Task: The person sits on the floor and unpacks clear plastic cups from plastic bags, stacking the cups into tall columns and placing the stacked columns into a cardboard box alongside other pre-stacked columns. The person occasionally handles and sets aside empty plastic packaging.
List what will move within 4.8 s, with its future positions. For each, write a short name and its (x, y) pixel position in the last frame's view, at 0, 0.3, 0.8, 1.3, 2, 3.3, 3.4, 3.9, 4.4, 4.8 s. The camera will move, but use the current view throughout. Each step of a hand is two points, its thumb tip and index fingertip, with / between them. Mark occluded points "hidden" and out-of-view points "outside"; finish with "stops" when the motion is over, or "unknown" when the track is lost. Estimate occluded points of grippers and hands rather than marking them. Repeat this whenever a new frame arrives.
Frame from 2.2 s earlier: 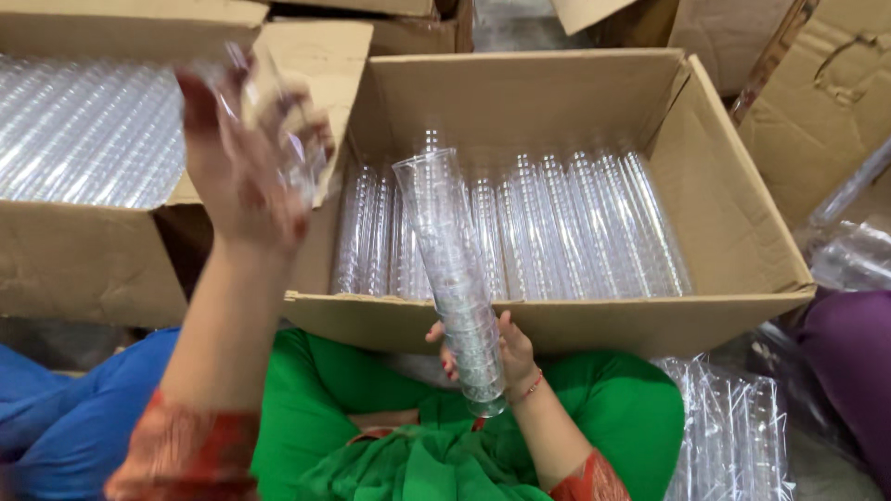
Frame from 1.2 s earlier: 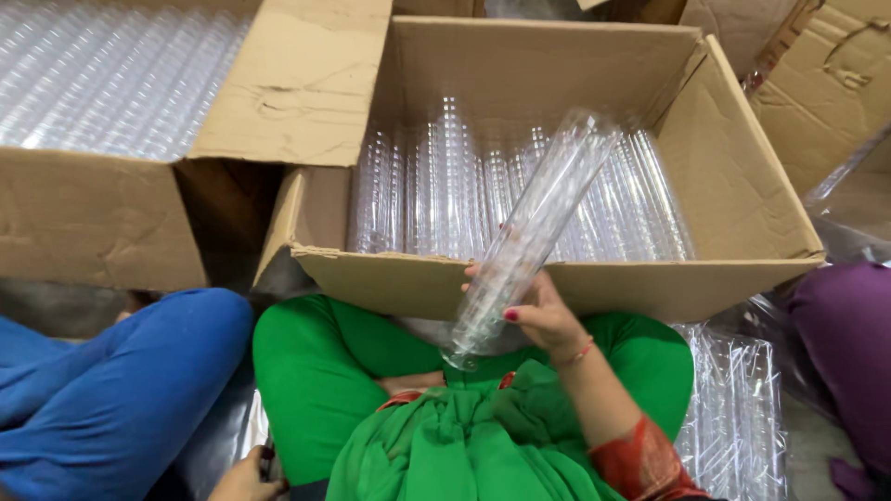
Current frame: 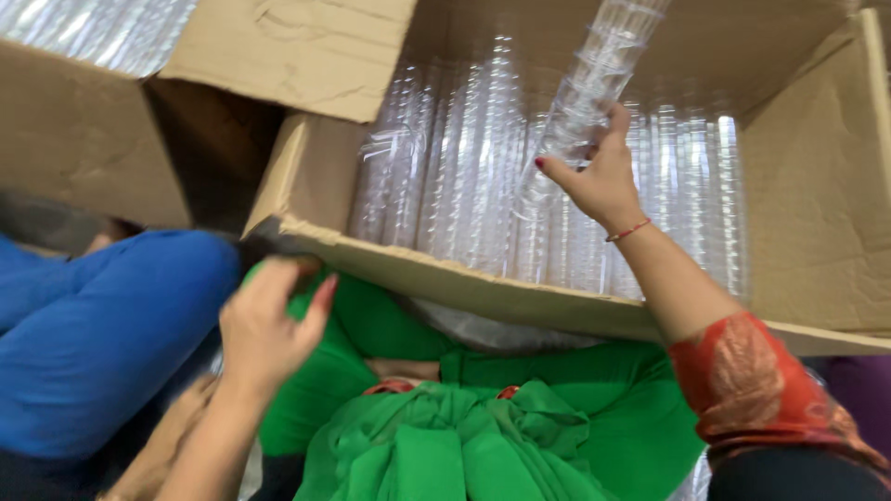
stack of clear plastic cups: (589, 90) (563, 137) (574, 167) (585, 187) hidden hidden hidden hidden hidden hidden
tall stack of clear plastic cups: (491, 156) (491, 156) (491, 156) (480, 151) (636, 204) (630, 184) (625, 175) (604, 166) (551, 174) (495, 207)
left hand: (328, 285)/(308, 272) (257, 423)/(248, 394) (305, 365)/(295, 346) (350, 342)/(343, 336) (370, 356)/(362, 327) (521, 360)/(517, 281) (528, 353)/(518, 262) (529, 309)/(519, 234) (514, 262)/(499, 205) (503, 258)/(466, 169)
right hand: (543, 162)/(597, 105) (539, 179)/(595, 117) (544, 205)/(601, 164) (463, 232)/(510, 204) (537, 330)/(533, 257) (547, 340)/(515, 285) (543, 339)/(517, 279) (531, 334)/(525, 268) (520, 321)/(530, 262) (496, 333)/(521, 271)

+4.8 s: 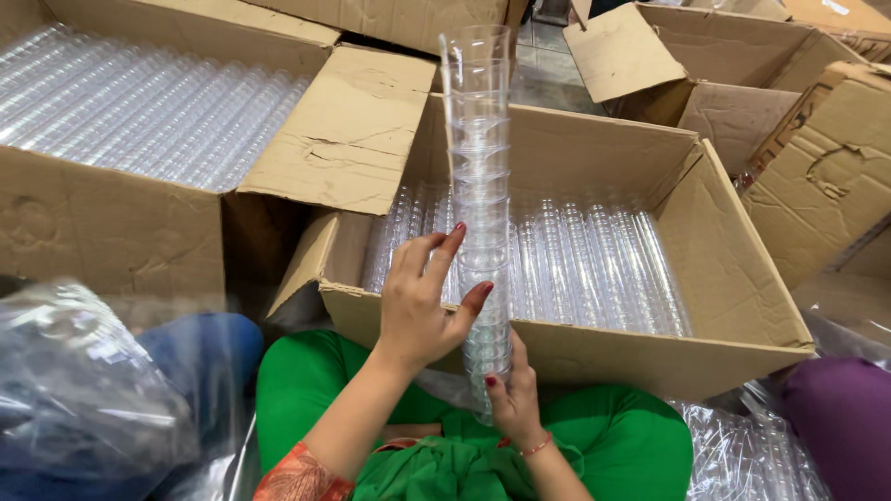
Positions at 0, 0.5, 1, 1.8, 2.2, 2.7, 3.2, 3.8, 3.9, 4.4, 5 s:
tall stack of clear plastic cups: (482, 230) (447, 302) (555, 395) (458, 419) (454, 434) (500, 261) (541, 275) (527, 304) stops
short stack of clear plastic cups: hidden hidden hidden (414, 244) (401, 240) (401, 240) (401, 240) (401, 240) (401, 240) (402, 245) (443, 199)
left hand: (489, 286)/(460, 226) (438, 302)/(452, 269) (530, 420)/(556, 375) (435, 474)/(449, 415) outside/(435, 437) (471, 376)/(449, 297) (433, 300)/(424, 304) (441, 301)/(430, 311) stops
right hand: (490, 374)/(505, 325) (463, 426)/(498, 343) (575, 416)/(533, 352) (405, 273)/(434, 276) (441, 283)/(441, 255) (489, 399)/(478, 352) (516, 314)/(534, 330) (416, 311)/(432, 290) (397, 312)/(424, 275) (404, 308)/(443, 272) (443, 263)/(469, 238)

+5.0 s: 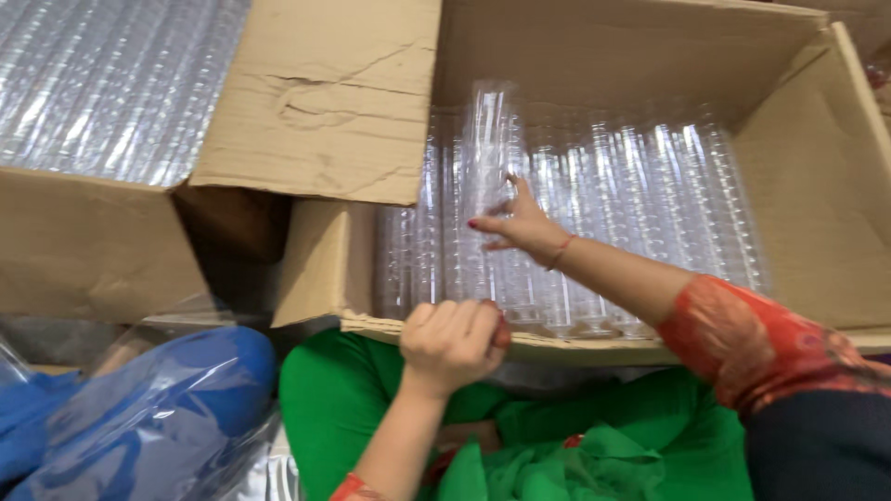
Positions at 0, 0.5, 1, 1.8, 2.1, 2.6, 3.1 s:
short stack of clear plastic cups: (490, 160) (647, 85) (651, 90) (885, 33) (822, 28) outside outside
short stack of clear plastic cups: (394, 262) (394, 262) (395, 215) (552, 131) (558, 145) (567, 140) (588, 140)
left hand: (498, 315)/(487, 321) (443, 253)/(446, 207) (440, 216)/(403, 188) (486, 203)/(477, 149) (487, 204)/(491, 148) (551, 217)/(543, 160) (563, 211)/(541, 117)
right hand: (478, 224)/(503, 183) (552, 170)/(573, 127) (542, 182)/(562, 142) (713, 80)/(780, 45) (667, 112)/(705, 53) (568, 196)/(569, 135) (553, 211)/(551, 161)

